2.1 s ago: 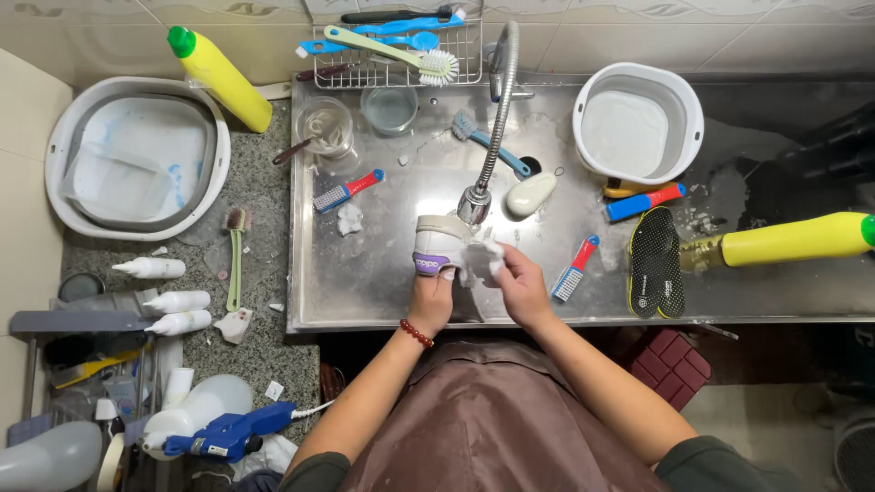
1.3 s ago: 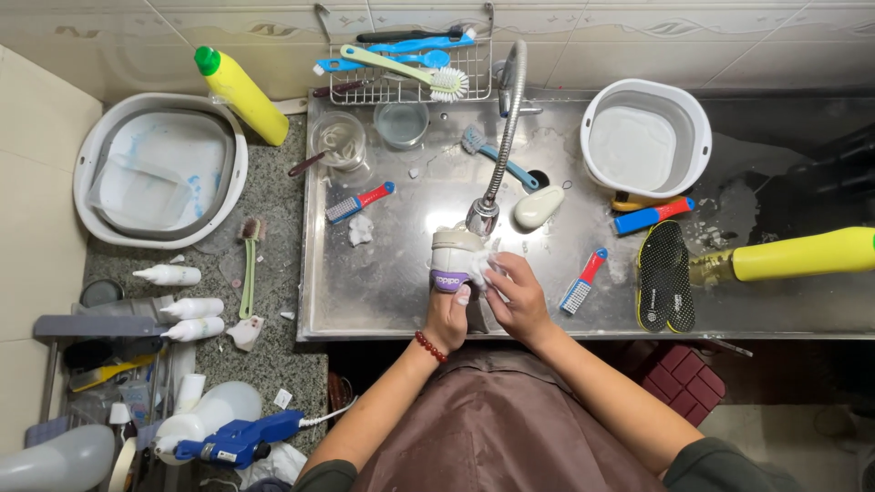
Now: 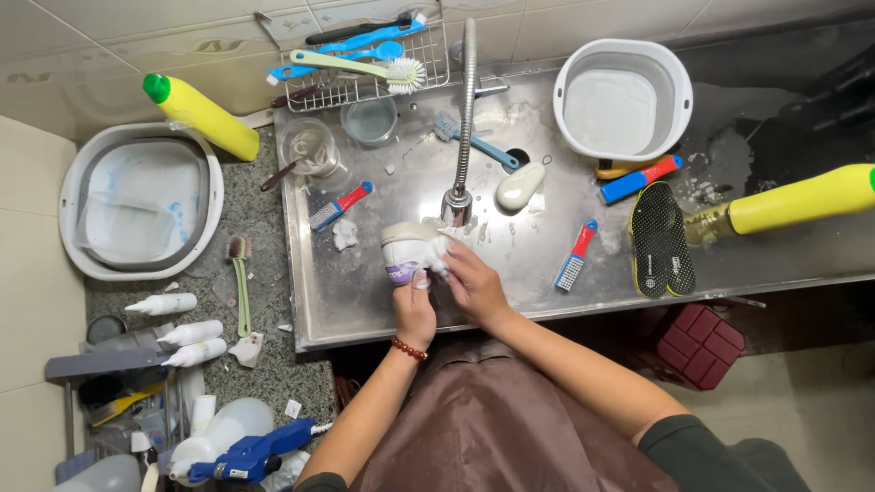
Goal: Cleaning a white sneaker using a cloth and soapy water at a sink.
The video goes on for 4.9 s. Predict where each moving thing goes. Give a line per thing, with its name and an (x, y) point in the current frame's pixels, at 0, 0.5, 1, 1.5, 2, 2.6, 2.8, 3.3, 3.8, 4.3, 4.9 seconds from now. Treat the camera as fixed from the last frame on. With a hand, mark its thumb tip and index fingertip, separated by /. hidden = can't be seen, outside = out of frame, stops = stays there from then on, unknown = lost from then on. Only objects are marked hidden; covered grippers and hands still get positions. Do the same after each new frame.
white sneaker with purple heel tab: (414, 253) (416, 255) (413, 256) (439, 258) (449, 261) (451, 258) (451, 257) (453, 264) (449, 276) (455, 285) (451, 278)
small white cloth: (437, 251) (452, 271) (427, 253) (454, 263) (472, 266) (443, 270) (465, 269) (462, 276) (456, 279) (471, 270) (458, 283)
left hand: (420, 272)/(433, 278) (407, 278)/(412, 256) (414, 285)/(427, 264) (439, 286)/(455, 280) (445, 287)/(460, 276) (450, 285)/(464, 278) (449, 286)/(462, 273) (460, 299)/(466, 274) (479, 308)/(471, 271) (478, 320)/(472, 282) (471, 307)/(469, 273)
right hand: (450, 274)/(442, 253) (467, 288)/(462, 270) (440, 271)/(433, 252) (458, 279)/(452, 258) (478, 280)/(473, 262) (458, 286)/(446, 268) (472, 284)/(461, 268) (473, 294)/(460, 279) (471, 298)/(454, 280) (483, 275)/(469, 265) (474, 303)/(456, 290)

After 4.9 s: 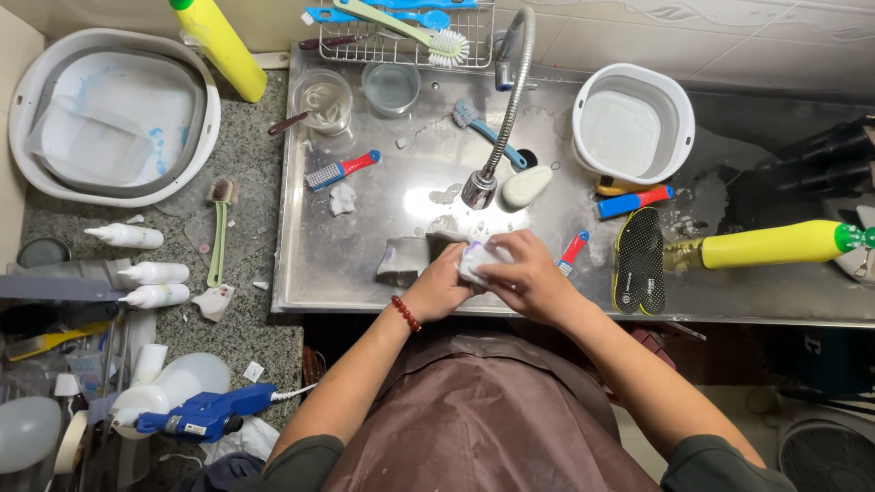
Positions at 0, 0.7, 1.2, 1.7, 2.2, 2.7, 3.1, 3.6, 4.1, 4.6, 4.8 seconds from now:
white sneaker with purple heel tab: (465, 257) (470, 257) (471, 248) (485, 239) (480, 239) (448, 234) (437, 232) (425, 233) (420, 233) (418, 230) (417, 227)
small white cloth: (480, 262) (486, 246) (492, 250) (503, 251) (501, 254) (458, 242) (440, 237) (448, 248) (435, 248) (455, 247) (448, 244)
left hand: (480, 289)/(484, 255) (485, 294)/(484, 260) (493, 295)/(490, 268) (474, 246)/(493, 239) (463, 251)/(472, 241) (424, 243)/(438, 237) (412, 245)/(429, 235) (390, 242)/(406, 233) (381, 242)/(395, 232) (371, 235)/(390, 220) (373, 232)/(394, 222)
right hand: (492, 284)/(478, 268) (500, 258)/(490, 241) (499, 261)/(491, 246) (500, 273)/(504, 259) (497, 270)/(505, 259) (463, 267)/(468, 252) (450, 263)/(451, 244) (459, 264)/(459, 248) (438, 266)/(441, 250) (459, 262)/(459, 248) (453, 262)/(453, 247)

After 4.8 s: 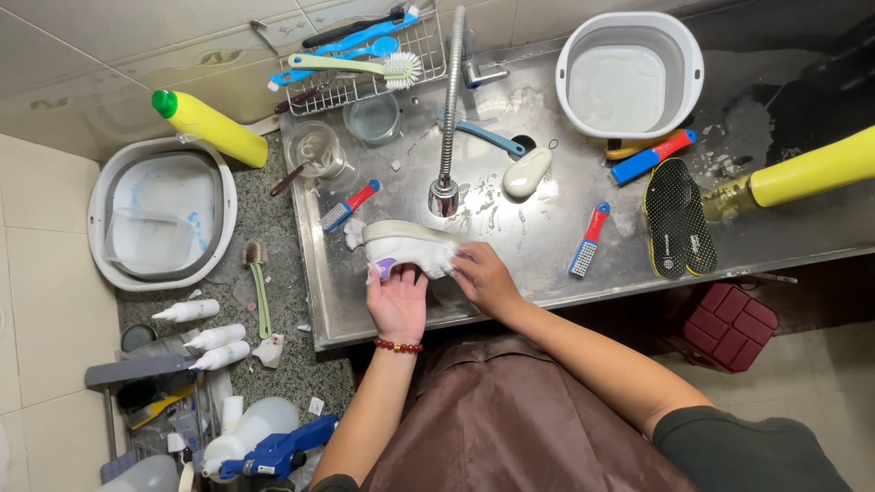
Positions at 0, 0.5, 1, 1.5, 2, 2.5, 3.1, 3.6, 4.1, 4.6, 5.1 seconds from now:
white sneaker with purple heel tab: (412, 249) (410, 261) (410, 265) (411, 268) (419, 266) (450, 255) (499, 224) (493, 215) (494, 238) (454, 266) (464, 261)
small white cloth: (447, 257) (468, 256) (450, 266) (459, 269) (447, 270) (479, 270) (580, 250) (587, 243) (566, 244) (475, 273) (462, 262)
left hand: (370, 265)/(389, 250) (412, 266)/(421, 259) (423, 274)/(430, 280) (421, 279)/(437, 263) (441, 275)/(457, 273) (477, 280)/(471, 268) (492, 248)/(478, 233) (539, 181)/(529, 196) (496, 240)/(501, 237) (445, 273)/(444, 248) (457, 275)/(462, 231)
right hand: (456, 274)/(452, 260) (481, 271)/(473, 256) (462, 277)/(457, 263) (472, 274)/(466, 262) (464, 279)/(456, 266) (490, 281)/(485, 264) (584, 254)/(577, 241) (595, 240)/(590, 227) (572, 245)/(570, 230) (476, 280)/(475, 265) (470, 275)/(461, 259)

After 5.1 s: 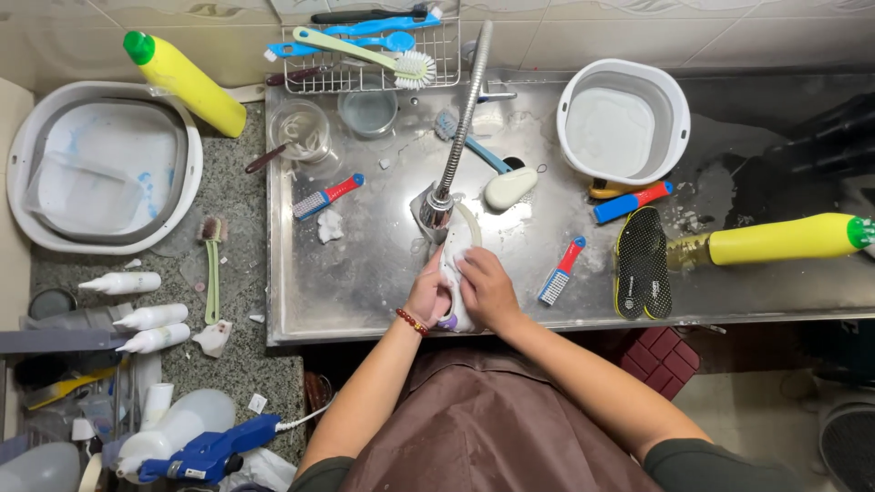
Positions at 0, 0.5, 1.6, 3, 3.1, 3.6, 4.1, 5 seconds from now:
small white cloth: (458, 265) (459, 239) (484, 265) (456, 266) (457, 264) (470, 234) (467, 260) (479, 234)
left hand: (450, 278)/(459, 235) (430, 245)/(464, 232) (436, 251)/(459, 240) (416, 244)/(468, 236) (413, 245)/(468, 239) (419, 240)/(468, 234) (434, 232)/(469, 228) (473, 267)/(472, 228)
right hand: (464, 279)/(458, 262) (465, 259)/(461, 242) (479, 268)/(483, 246) (465, 283)/(461, 268) (466, 279)/(461, 264) (472, 258)/(469, 240) (470, 271)/(468, 256) (480, 244)/(480, 227)

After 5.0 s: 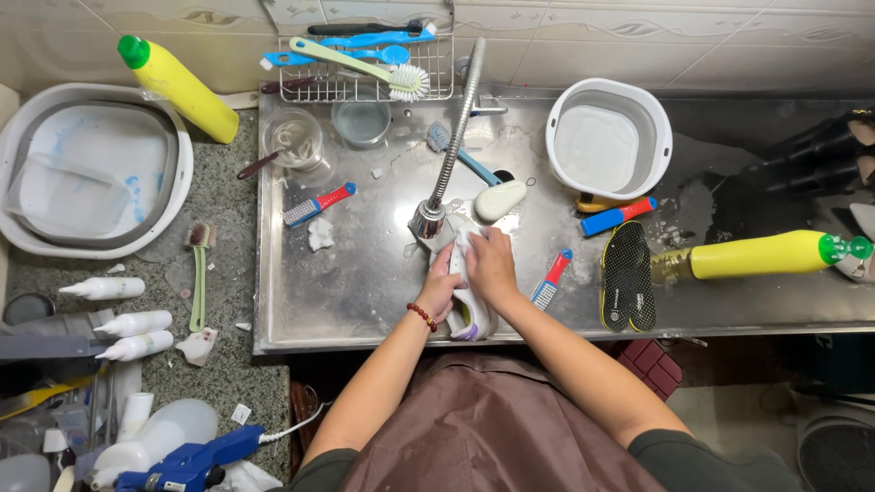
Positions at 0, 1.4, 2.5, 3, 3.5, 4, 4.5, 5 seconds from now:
small white cloth: (469, 242) (463, 249) (471, 231) (475, 260) (459, 283) (453, 283) (454, 280) (452, 275)
left hand: (464, 274)/(462, 237) (464, 287)/(468, 240) (463, 289)/(465, 241) (461, 286)/(463, 238) (428, 260)/(460, 246) (405, 252)/(460, 244) stops
right hand: (470, 252)/(470, 235) (466, 265)/(461, 251) (465, 242)/(467, 225) (471, 273)/(471, 259) (463, 290)/(462, 276) (460, 298)/(457, 285) (459, 288)/(455, 274) (453, 275)/(452, 264)

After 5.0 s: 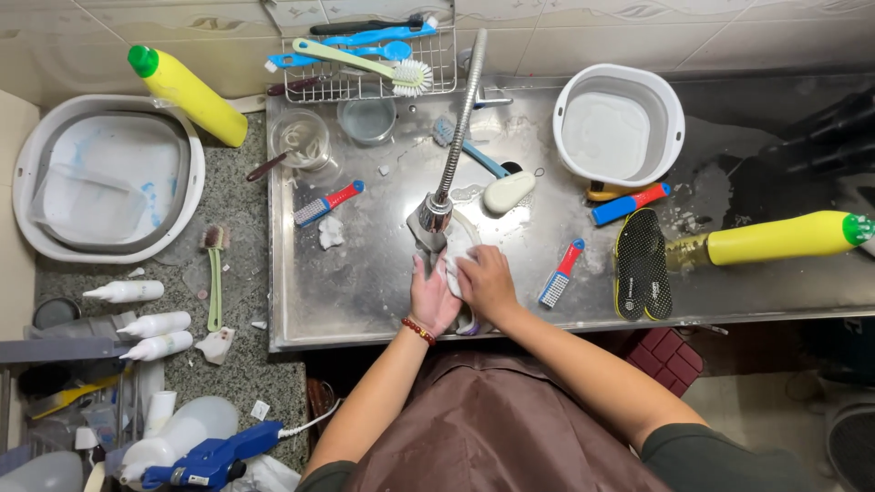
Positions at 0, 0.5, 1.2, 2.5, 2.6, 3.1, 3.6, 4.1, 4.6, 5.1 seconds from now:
small white cloth: (458, 272) (473, 225) (467, 268) (490, 270) (490, 275) (487, 292) (483, 288) (478, 284) (480, 279) (469, 281)
left hand: (413, 254)/(458, 242) (439, 262)/(468, 244) (455, 251)/(462, 236) (462, 269)/(467, 234) (462, 270)/(466, 234) (463, 265)/(466, 234) (475, 307)/(477, 269) (466, 295)/(461, 262) (464, 296)/(465, 267) (435, 303)/(432, 278)
right hand: (459, 272)/(457, 261) (469, 236)/(472, 226) (472, 262)/(475, 254) (486, 279)/(482, 262) (487, 286)/(484, 270) (491, 301)/(484, 283) (487, 296)/(481, 280) (480, 299)/(477, 283) (480, 292)/(479, 277) (472, 298)/(471, 279)

